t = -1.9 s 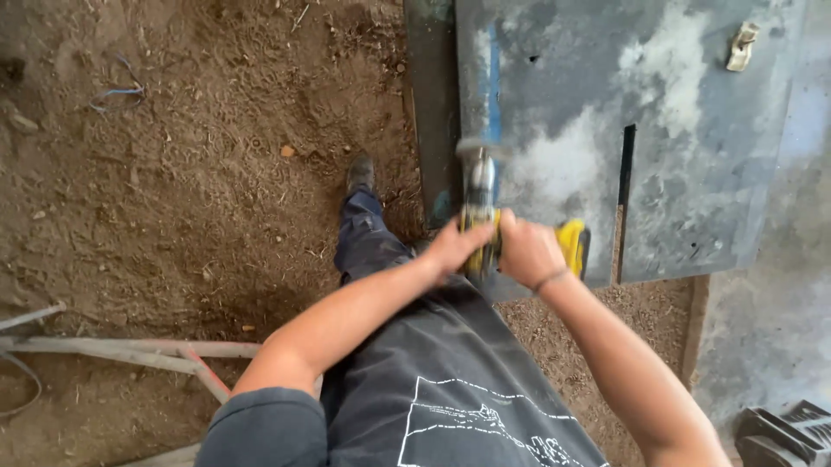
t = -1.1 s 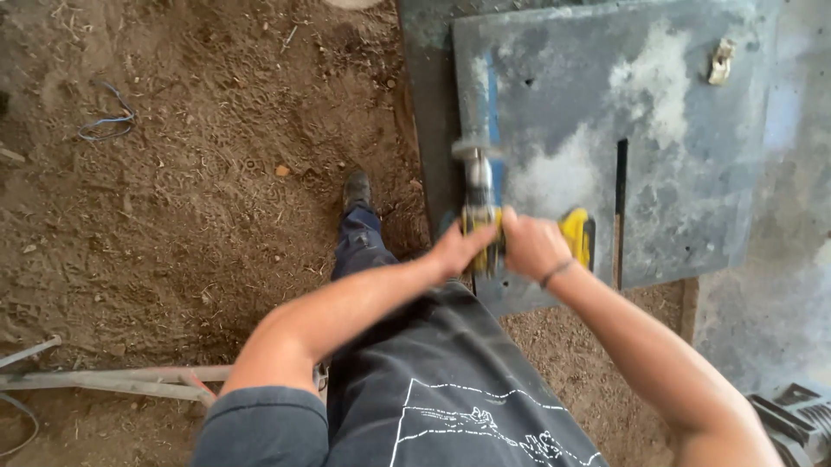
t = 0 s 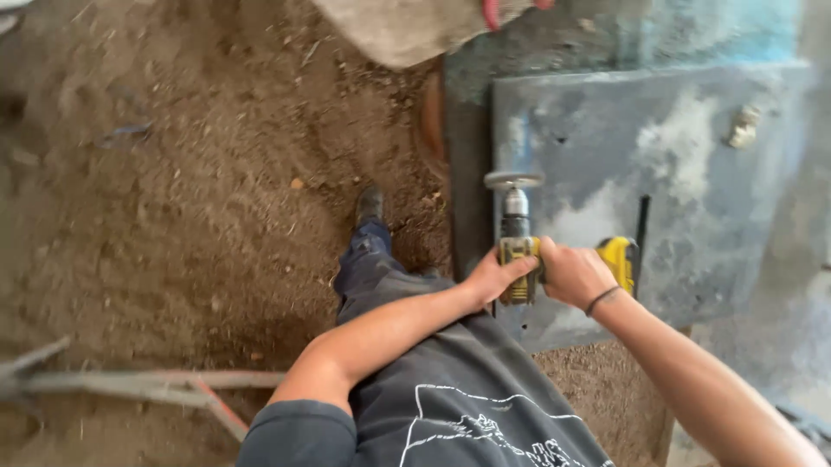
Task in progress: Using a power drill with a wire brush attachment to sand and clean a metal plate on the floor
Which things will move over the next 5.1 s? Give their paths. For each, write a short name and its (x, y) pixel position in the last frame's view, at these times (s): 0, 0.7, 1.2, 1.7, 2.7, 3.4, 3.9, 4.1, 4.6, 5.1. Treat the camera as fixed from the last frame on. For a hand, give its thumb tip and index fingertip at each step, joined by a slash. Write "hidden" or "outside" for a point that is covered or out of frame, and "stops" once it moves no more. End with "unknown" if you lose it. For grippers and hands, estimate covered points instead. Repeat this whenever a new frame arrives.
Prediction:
yellow and black cordless drill with wire brush: (523, 253) (517, 174) (514, 149) (526, 156) (524, 202) (505, 309) (575, 374) (592, 372) (641, 283) (658, 226)
left hand: (539, 261)/(527, 252) (527, 175)/(518, 179) (525, 144)/(510, 155) (533, 143)/(522, 156) (532, 197)/(520, 201) (514, 307)/(503, 302) (600, 383)/(572, 372) (617, 380)/(591, 374) (649, 280)/(627, 268) (694, 226)/(641, 217)
right hand: (550, 283)/(550, 258) (541, 200)/(547, 183) (537, 185)/(545, 161) (542, 196)/(554, 173) (531, 234)/(542, 218) (514, 339)/(524, 319) (585, 398)/(588, 381) (603, 400)/(609, 385) (660, 307)/(664, 291) (661, 252)/(673, 233)

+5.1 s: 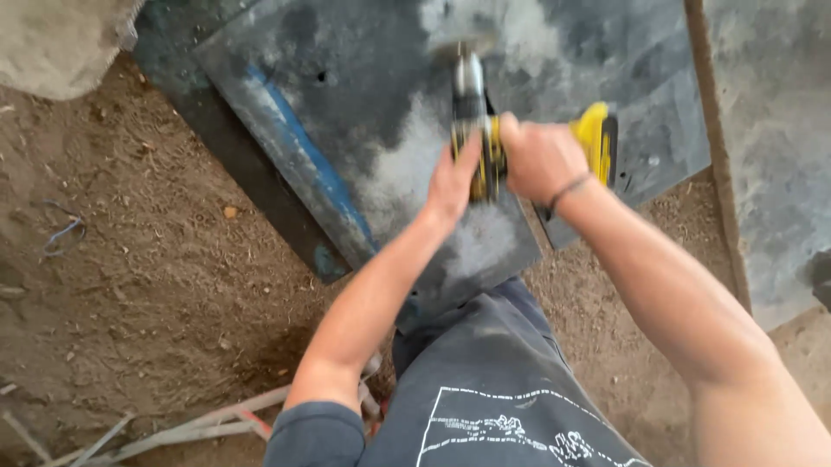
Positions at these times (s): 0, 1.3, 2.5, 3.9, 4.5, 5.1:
yellow and black cordless drill with wire brush: (482, 140) (537, 225) (572, 291) (577, 278) (513, 131) (460, 100)
left hand: (486, 134)/(464, 135) (555, 228)/(526, 220) (592, 296)/(562, 285) (609, 290)/(568, 279) (519, 128)/(514, 148) (469, 82)/(460, 84)
right hand: (512, 165)/(514, 137) (559, 242)/(558, 223) (589, 313)/(592, 290) (594, 290)/(595, 268) (545, 153)/(547, 129) (495, 116)/(491, 90)

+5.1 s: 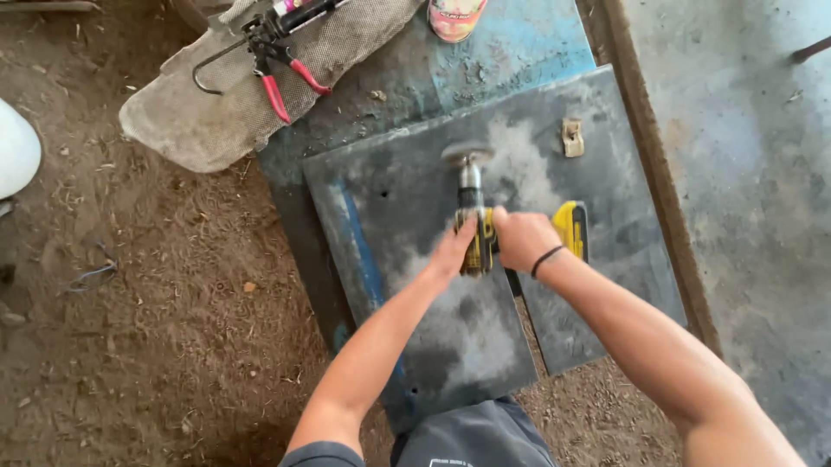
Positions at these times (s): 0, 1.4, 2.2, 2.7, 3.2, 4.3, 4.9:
yellow and black cordless drill with wire brush: (480, 227) (533, 367) (582, 440) (593, 464) outside outside (682, 453)
left hand: (490, 214)/(481, 216) (538, 365)/(539, 364) outside (437, 374)/(406, 358) (571, 399)/(588, 360) (646, 354)/(644, 363) (781, 399)/(751, 398)
right hand: (505, 244)/(504, 225) (558, 394)/(557, 374) outside/(589, 461) unknown

